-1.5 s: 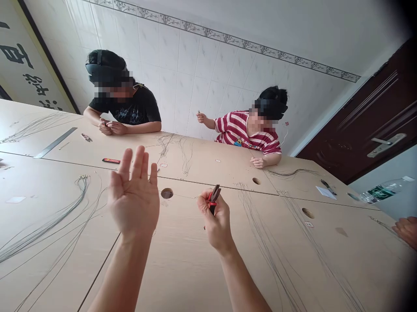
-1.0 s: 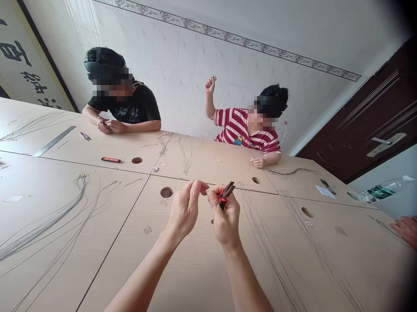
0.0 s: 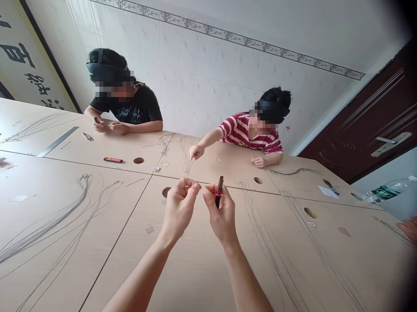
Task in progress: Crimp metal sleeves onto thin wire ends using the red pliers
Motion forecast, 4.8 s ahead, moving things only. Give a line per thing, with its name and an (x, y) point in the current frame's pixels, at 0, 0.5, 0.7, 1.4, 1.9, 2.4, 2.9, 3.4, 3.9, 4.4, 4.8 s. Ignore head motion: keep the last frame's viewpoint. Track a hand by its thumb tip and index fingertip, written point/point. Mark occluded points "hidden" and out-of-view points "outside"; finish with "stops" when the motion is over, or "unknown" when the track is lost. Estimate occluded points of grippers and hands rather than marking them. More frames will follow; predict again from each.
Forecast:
red-handled pliers: (218, 193) (207, 195) (207, 194) (211, 193) (211, 194) (210, 194) (202, 198) (201, 198) (198, 201) (202, 198) (203, 198)
thin metal wire: (201, 184) (198, 182) (200, 183) (204, 187) (205, 194) (198, 183) (192, 192) (190, 194) (187, 197) (184, 193) (193, 197)
left hand: (198, 183)/(196, 192) (197, 181)/(195, 190) (200, 183)/(199, 191) (205, 186)/(204, 198) (207, 200)/(195, 213) (176, 172)/(185, 180) (171, 175)/(163, 198) (168, 176)/(159, 197) (166, 172)/(159, 198) (147, 170)/(145, 192) (191, 189)/(190, 209)
right hand: (205, 191)/(206, 191) (205, 200)/(202, 197) (204, 196)/(204, 197) (206, 192)/(209, 203) (206, 193)/(209, 202) (203, 194)/(207, 205) (192, 197)/(200, 209) (192, 198)/(199, 209) (189, 200)/(203, 212) (194, 197)/(201, 209) (195, 198)/(203, 210)

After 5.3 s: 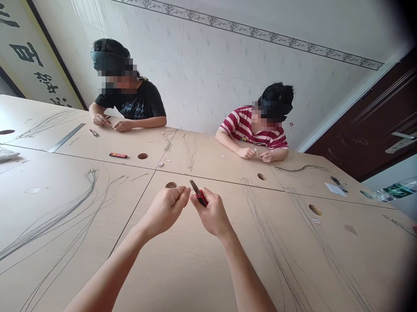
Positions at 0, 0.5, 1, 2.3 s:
red-handled pliers: (199, 194) (197, 192) (210, 192) (204, 196)
thin metal wire: (190, 191) (189, 191) (189, 194) (190, 200)
left hand: (190, 190)/(176, 205) (190, 188)/(189, 200) (187, 195)/(181, 207) (189, 197)/(186, 207)
right hand: (191, 194)/(199, 206) (188, 194)/(194, 203) (197, 195)/(195, 192) (193, 198)/(198, 207)

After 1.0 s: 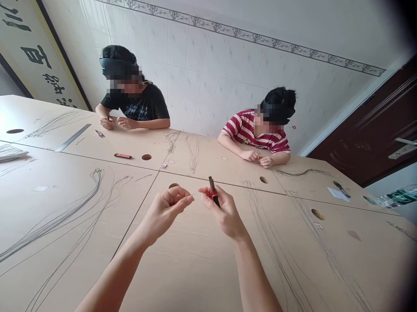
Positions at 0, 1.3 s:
right hand: (203, 196)/(200, 193) (198, 199)/(203, 208)

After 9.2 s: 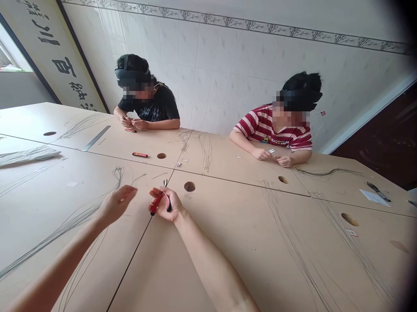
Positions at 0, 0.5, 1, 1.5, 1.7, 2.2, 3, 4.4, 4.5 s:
red-handled pliers: (161, 197) (174, 193) (241, 183) (365, 188) (296, 188) (261, 191) (262, 192) (255, 186) (261, 189)
thin curved metal wire: hidden hidden hidden hidden (212, 250) (217, 252) (220, 245) (230, 243) (229, 243)
left hand: (138, 193)/(138, 193) (129, 196)/(126, 185) (129, 196)/(127, 185) (129, 196)/(126, 185) (129, 195)/(127, 180) (186, 178)/(190, 174) (227, 179)/(228, 187) (237, 176)/(234, 172) (236, 173)/(232, 169)
right hand: (158, 188)/(155, 189) (169, 186)/(168, 190) (238, 176)/(238, 183) (344, 172)/(349, 176) (292, 177)/(292, 180) (255, 184)/(257, 189) (253, 184)/(252, 189) (243, 186)/(241, 185) (244, 186)/(245, 190)

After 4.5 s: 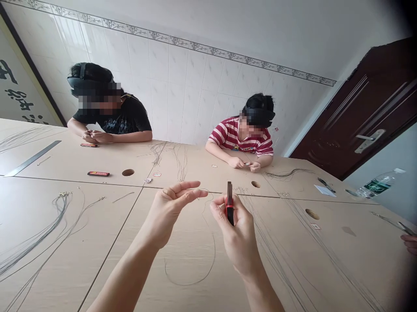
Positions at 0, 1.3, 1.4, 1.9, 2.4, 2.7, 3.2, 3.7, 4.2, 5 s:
red-handled pliers: (230, 204) (220, 210) (219, 210) (222, 208) (221, 209) (222, 208) (225, 207) (224, 207) (228, 207) (223, 212)
left hand: (202, 188)/(201, 184) (200, 208)/(215, 205) (200, 207)/(212, 207) (197, 208)/(206, 215) (201, 205)/(196, 218) (203, 202)/(198, 214) (207, 204)/(202, 217) (207, 204)/(201, 219) (204, 204)/(200, 217) (206, 200)/(200, 218)
right hand: (213, 202)/(215, 207) (206, 213)/(211, 223) (205, 214)/(211, 224) (208, 212)/(212, 222) (207, 211)/(211, 221) (207, 211)/(210, 220) (208, 210)/(211, 217) (208, 209)/(211, 216) (211, 209)/(213, 208) (211, 210)/(213, 217)

